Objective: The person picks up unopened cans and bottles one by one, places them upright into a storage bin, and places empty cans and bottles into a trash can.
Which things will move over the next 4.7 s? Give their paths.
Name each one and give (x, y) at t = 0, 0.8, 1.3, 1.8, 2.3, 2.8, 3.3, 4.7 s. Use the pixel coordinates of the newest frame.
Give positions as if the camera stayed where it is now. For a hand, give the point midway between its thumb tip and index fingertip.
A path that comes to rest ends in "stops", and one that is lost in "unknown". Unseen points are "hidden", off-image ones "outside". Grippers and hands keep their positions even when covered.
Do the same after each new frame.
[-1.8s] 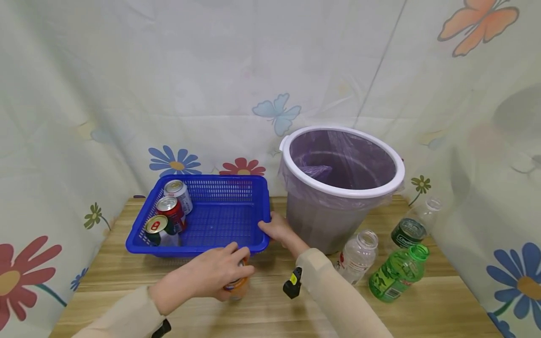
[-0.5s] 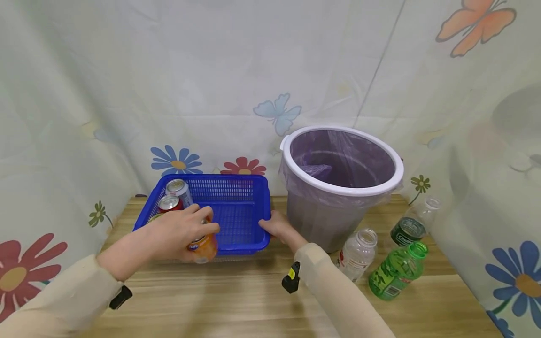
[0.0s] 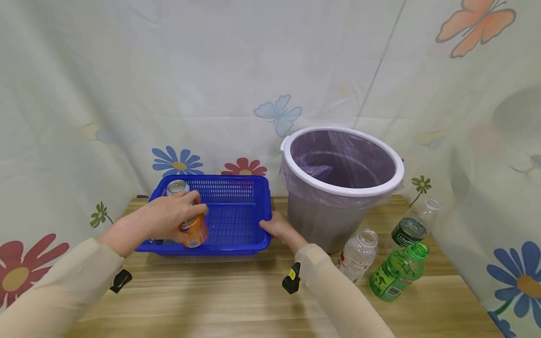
orange soda can: (194, 231) (195, 221) (198, 220) (200, 221) (200, 221) (201, 220) (201, 218) (203, 206)
left hand: (203, 227) (207, 215) (209, 213) (213, 213) (213, 212) (213, 213) (215, 209) (217, 198)

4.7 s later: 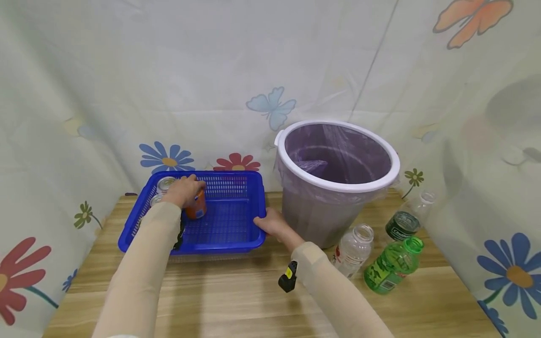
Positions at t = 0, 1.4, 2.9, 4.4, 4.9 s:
orange soda can: (195, 204) (196, 199) (195, 199) (191, 193) (191, 193)
left hand: (209, 195) (207, 187) (208, 192) (223, 216) (229, 218)
right hand: (262, 217) (262, 218) (262, 218) (271, 235) (276, 242)

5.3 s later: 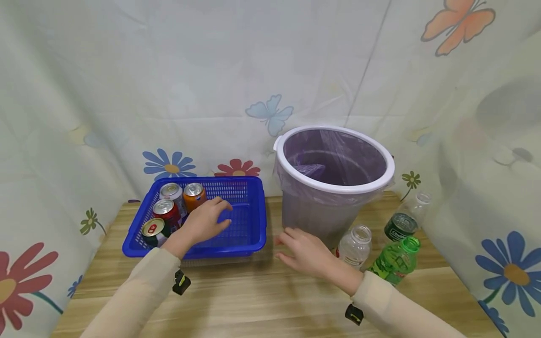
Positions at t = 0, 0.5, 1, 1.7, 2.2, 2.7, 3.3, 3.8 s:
left hand: (237, 214) (254, 198) (262, 173) (272, 160) (275, 156) (282, 156) (288, 154) (288, 154)
right hand: (281, 247) (288, 247) (299, 242) (323, 236) (348, 228) (371, 221) (404, 226) (419, 229)

